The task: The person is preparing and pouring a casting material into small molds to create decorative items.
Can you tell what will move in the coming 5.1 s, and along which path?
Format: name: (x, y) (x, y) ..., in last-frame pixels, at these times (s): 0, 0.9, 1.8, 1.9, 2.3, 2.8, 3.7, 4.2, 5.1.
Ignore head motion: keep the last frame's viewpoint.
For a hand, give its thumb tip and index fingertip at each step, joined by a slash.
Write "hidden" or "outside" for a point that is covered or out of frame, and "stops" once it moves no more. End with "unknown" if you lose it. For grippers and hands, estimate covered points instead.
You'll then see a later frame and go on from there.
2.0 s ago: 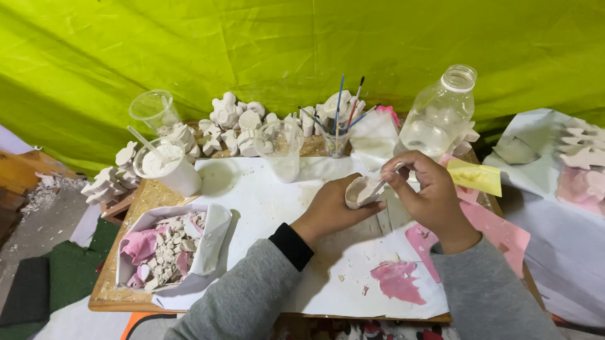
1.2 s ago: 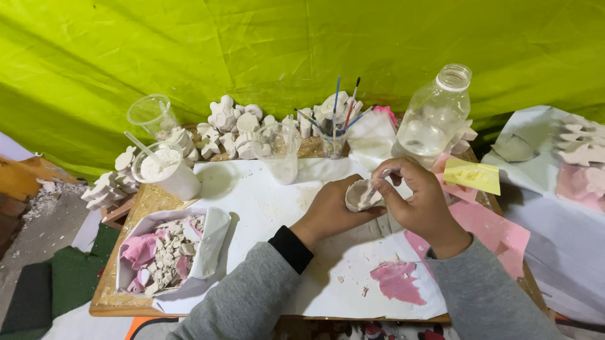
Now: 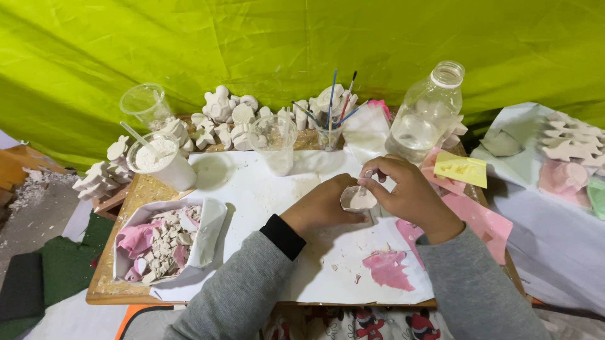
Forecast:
clear plastic cup with a little powder: (274, 145) (274, 145) (274, 145) (274, 145) (274, 145) (274, 145) (274, 145) (269, 133) (331, 170)
left hand: (370, 222)/(364, 189) (329, 211)/(333, 183) (319, 168)/(319, 154) (314, 157)/(311, 147) (309, 188)/(320, 177) (325, 181)/(327, 176) (294, 153)/(231, 98) (297, 147)/(262, 114) (340, 185)/(325, 135)
right hand: (360, 180)/(362, 177) (359, 188)/(358, 186) (363, 183)/(362, 180) (360, 188)/(360, 185) (360, 188)/(357, 183) (359, 190)/(356, 186) (360, 183)/(357, 181) (361, 182)/(358, 180) (356, 185)/(362, 157)

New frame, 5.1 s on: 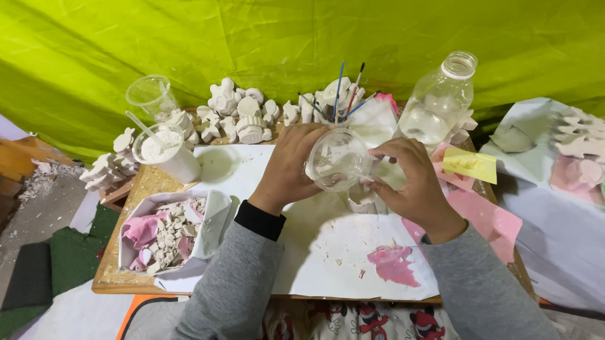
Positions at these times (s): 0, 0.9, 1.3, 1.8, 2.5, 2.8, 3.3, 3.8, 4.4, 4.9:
clear plastic cup with a little powder: (337, 160) (349, 168) (354, 172) (352, 173) (350, 160) (345, 158) (324, 147) (327, 150) (292, 129) (279, 129)
clear plastic spoon: (352, 172) (351, 175) (354, 174) (355, 173) (383, 149) (395, 149) (408, 157) (419, 151) hidden hidden
left hand: (345, 178)/(331, 127) (354, 172)/(344, 137) (359, 177)/(351, 143) (357, 175)/(351, 142) (354, 193)/(342, 130) (351, 188)/(336, 130) (334, 170)/(309, 120) (334, 176)/(315, 124) (312, 149)/(286, 114) (299, 151)/(271, 114)
right hand: (362, 179)/(369, 151) (357, 185)/(355, 185) (361, 181)/(361, 185) (365, 176)/(367, 181) (408, 139)/(416, 131) (442, 130)/(449, 124) (439, 135)/(449, 118) (453, 154)/(472, 141) (368, 168)/(379, 137) (361, 176)/(359, 172)

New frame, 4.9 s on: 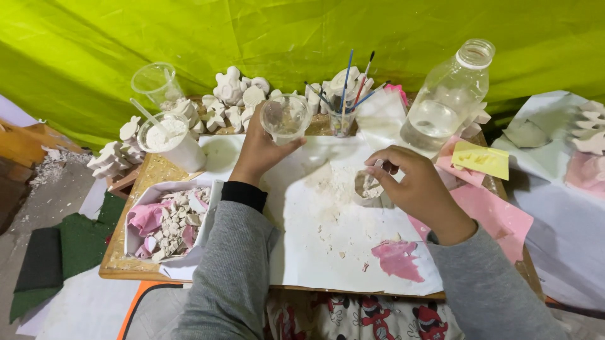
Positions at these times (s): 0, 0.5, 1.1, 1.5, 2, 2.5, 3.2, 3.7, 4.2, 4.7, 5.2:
left hand: (305, 142)/(278, 103) (301, 144)/(257, 91) (359, 204)/(348, 145) (369, 215)/(367, 181) (367, 214)/(365, 182) (367, 213)/(365, 181) (367, 215)/(369, 181) (368, 216)/(369, 180) (369, 214)/(366, 182) stops
right hand: (369, 169)/(367, 165) (371, 166)/(365, 160) (370, 170)/(368, 167) (370, 173)/(366, 170) (367, 175)/(364, 175) (367, 173)/(363, 171) (378, 173)/(374, 170) (373, 181)/(368, 181) (369, 171)/(365, 170) stops

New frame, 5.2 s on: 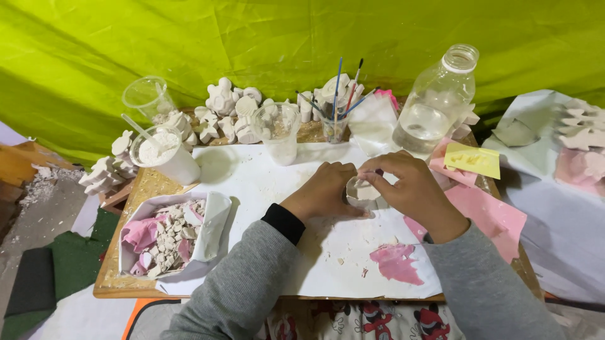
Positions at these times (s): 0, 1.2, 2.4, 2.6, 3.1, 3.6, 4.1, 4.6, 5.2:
pink star mold: (447, 165) (447, 165) (447, 165) (452, 176) (463, 190) (410, 201) (396, 212) (391, 214) (372, 213)
left hand: (365, 218)/(357, 187) (365, 225)/(359, 188) (354, 221)/(348, 187) (355, 222)/(349, 187) (352, 222)/(348, 188) stops
right hand: (364, 175)/(360, 174) (395, 150)/(392, 128) (453, 193)/(460, 176) (461, 195)/(466, 178) (484, 192)/(480, 185) (428, 212)/(423, 203) (389, 246)/(397, 215) (393, 239)/(398, 221) (391, 212)/(399, 191)

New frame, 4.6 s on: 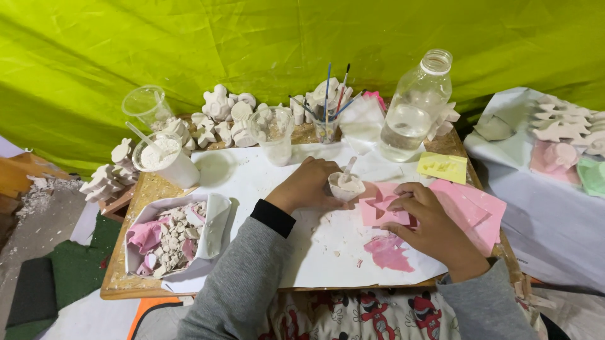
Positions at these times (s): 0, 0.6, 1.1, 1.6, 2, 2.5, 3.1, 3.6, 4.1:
plaster-coated stirring spoon: (349, 168) (349, 168) (360, 173) (361, 177) (362, 175) (360, 176) (363, 177) (368, 179) (382, 184)
pink star mold: (384, 204) (367, 203) stops
left hand: (345, 210)/(344, 179) (347, 209)/(347, 183) (348, 209)/(352, 181) (345, 205)/(347, 177) (340, 204)/(344, 176) (335, 203)/(338, 176) (338, 203)/(340, 177) stops
right hand: (387, 228)/(391, 211) (383, 202)/(390, 182) (362, 169)/(358, 163) (367, 173)/(362, 170) (370, 170)/(366, 166) (368, 173)/(365, 170) (371, 172)/(367, 169) (374, 178)/(372, 175) (395, 184)/(392, 178)

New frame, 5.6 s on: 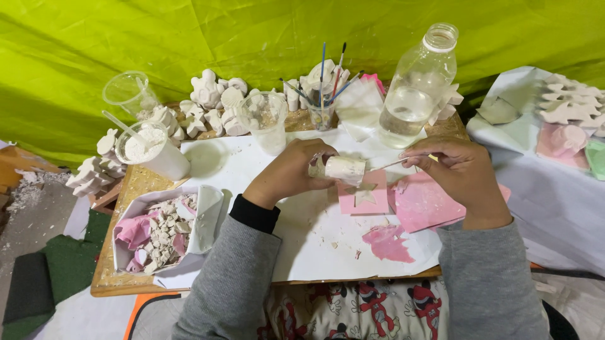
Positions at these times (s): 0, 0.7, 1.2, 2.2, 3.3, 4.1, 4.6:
small plaster-coated mixing cup: (345, 170) (344, 166) (341, 142) (337, 133) (339, 132) (337, 145) (329, 144)
plaster-coated stirring spoon: (386, 165) (382, 159) (424, 128) hidden hidden (346, 134) (346, 134)
pink star mold: (364, 194) (364, 194) (364, 194) (377, 176) stops
yellow silicone mold: (443, 150) (443, 150) (443, 150) (443, 150) (443, 150) (444, 150) (324, 218)
left hand: (333, 184)/(337, 157) (333, 180)/(336, 158) (328, 162)/(328, 151) (328, 153)/(327, 147) (335, 151)/(333, 143) (337, 166)/(339, 141) (336, 165)/(335, 135)
right hand: (412, 158)/(408, 155) (403, 158)/(404, 151) (445, 125)/(436, 121) (402, 159)/(401, 143) (411, 167)/(390, 152) (452, 165)/(450, 154) (357, 229)/(344, 226)

